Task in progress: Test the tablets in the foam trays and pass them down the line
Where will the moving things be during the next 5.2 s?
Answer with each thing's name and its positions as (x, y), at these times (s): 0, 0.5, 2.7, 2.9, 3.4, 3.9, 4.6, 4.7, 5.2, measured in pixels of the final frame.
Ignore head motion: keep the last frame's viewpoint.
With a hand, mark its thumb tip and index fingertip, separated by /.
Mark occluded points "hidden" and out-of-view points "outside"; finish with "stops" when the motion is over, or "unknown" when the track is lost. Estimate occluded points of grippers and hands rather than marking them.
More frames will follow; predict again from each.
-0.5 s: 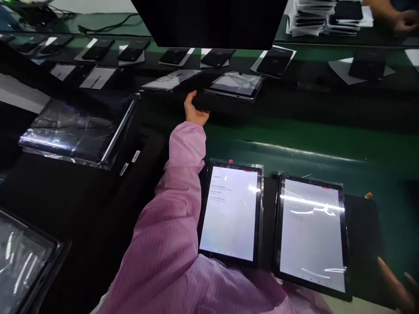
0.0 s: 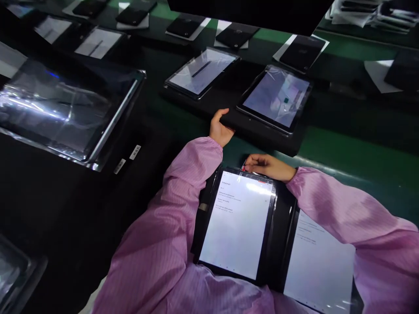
black foam tray: (234, 92) (236, 94) hidden hidden (244, 221) (273, 243) (271, 232) stops
tablet in plastic film: (202, 72) (205, 72) hidden hidden (170, 169) (226, 210) stops
tablet in plastic film: (276, 98) (278, 100) hidden hidden (339, 244) (331, 245) (329, 237) (330, 239) (341, 265)
pink test SIM card: (244, 168) (243, 171) hidden hidden hidden hidden (403, 262) stops

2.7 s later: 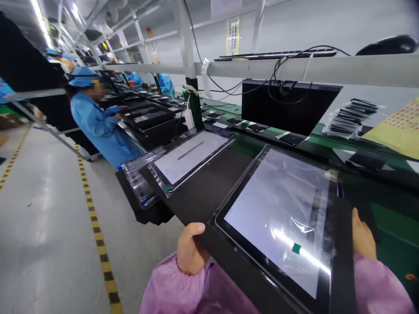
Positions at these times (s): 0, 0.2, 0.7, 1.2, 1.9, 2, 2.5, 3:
black foam tray: hidden hidden (265, 202) (286, 240) (285, 233) stops
tablet in plastic film: hidden hidden (230, 166) (252, 204) stops
tablet in plastic film: hidden hidden (333, 235) (341, 262) (340, 257) (340, 259) (350, 276) (349, 298)

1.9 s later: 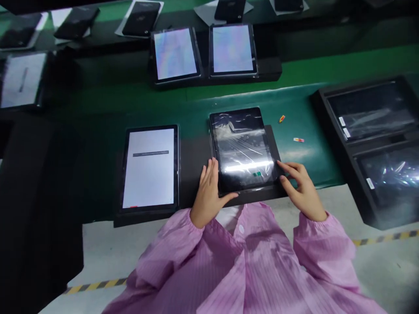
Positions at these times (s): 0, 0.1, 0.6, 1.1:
tablet in plastic film: (242, 149) (242, 150) (247, 161) (251, 174)
left hand: (239, 195)/(218, 158) (239, 193)/(218, 157) (240, 206)/(223, 172) (243, 222)/(224, 189)
right hand: (280, 177)/(277, 161) (277, 183)/(275, 164) (269, 205)/(280, 181) (260, 215)/(276, 201)

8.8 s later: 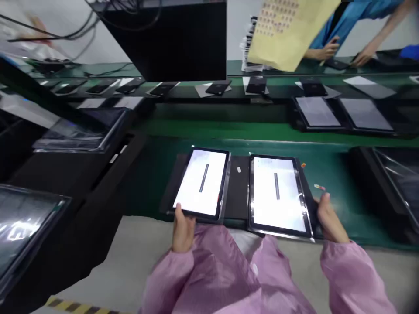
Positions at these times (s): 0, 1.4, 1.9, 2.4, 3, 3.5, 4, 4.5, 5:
black foam tray: (238, 190) (235, 208) stops
tablet in plastic film: (203, 181) (202, 188) (213, 193) (212, 190) (213, 192) (204, 184) (201, 185) (202, 184) (219, 163)
orange test SIM card: (303, 165) (303, 165) hidden hidden (231, 154) (215, 160) (217, 165) (198, 157) (185, 151)
left hand: (179, 200)/(186, 191) (201, 145)/(202, 149) (189, 143)/(192, 150) (202, 146)/(209, 157) (217, 156)/(211, 156) (196, 141)/(196, 150) (195, 142)/(194, 152) (196, 147)/(194, 154) (206, 138)/(206, 144)
right hand: (324, 194)/(300, 203) (311, 177)/(313, 175) (305, 163)/(307, 164) (232, 143)/(236, 143) (220, 144)/(229, 148) (194, 146)/(208, 152) (191, 152)/(204, 155) (196, 158)/(207, 158) (313, 158)/(315, 160)

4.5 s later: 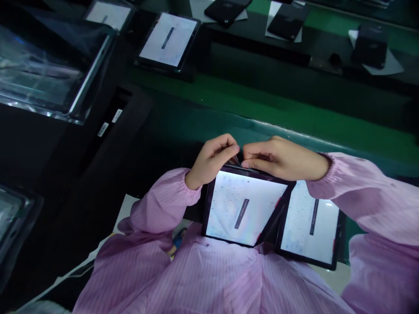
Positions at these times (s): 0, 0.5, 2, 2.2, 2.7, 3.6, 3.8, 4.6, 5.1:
tablet in plastic film: (245, 209) (151, 168) stops
tablet in plastic film: (311, 222) (311, 222) (288, 218) (279, 214) (273, 214) (252, 211) (249, 211) (233, 203) (219, 189)
orange test SIM card: (202, 140) (158, 121) stops
pink test SIM card: (359, 210) (359, 210) (355, 187) (337, 177) (288, 170) hidden hidden (233, 139) (233, 139)
left hand: (244, 147)/(236, 156) (241, 120)/(238, 127) (342, 179)/(352, 184) (340, 177)/(331, 172) (310, 156)/(299, 158) (269, 150)/(256, 151) (261, 150)/(248, 150) (227, 135)/(220, 138) (112, 115)/(129, 108)
right hand: (240, 165)/(257, 169) (384, 189)/(381, 188) (402, 180)/(395, 183) (381, 170)/(374, 175) (313, 156)/(311, 162) (268, 153)/(272, 161) (259, 155)/(265, 161) (267, 150)/(268, 149) (215, 171)/(225, 149)

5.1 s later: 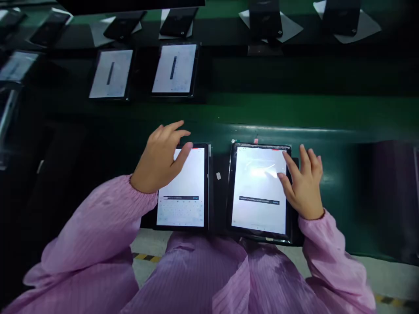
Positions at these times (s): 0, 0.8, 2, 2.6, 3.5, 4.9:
pink test SIM card: (256, 140) (256, 140) (256, 140) (250, 139) (237, 135) (119, 159)
left hand: (191, 143)/(194, 134) (115, 187)/(123, 178) (119, 164)/(129, 155) (110, 166)/(121, 156) (218, 127)/(225, 130) (88, 152)/(94, 144)
right hand: (277, 172)/(282, 150) (191, 184)/(181, 168) (196, 162)/(194, 154) (189, 162)/(192, 155) (221, 125)/(231, 133) unknown

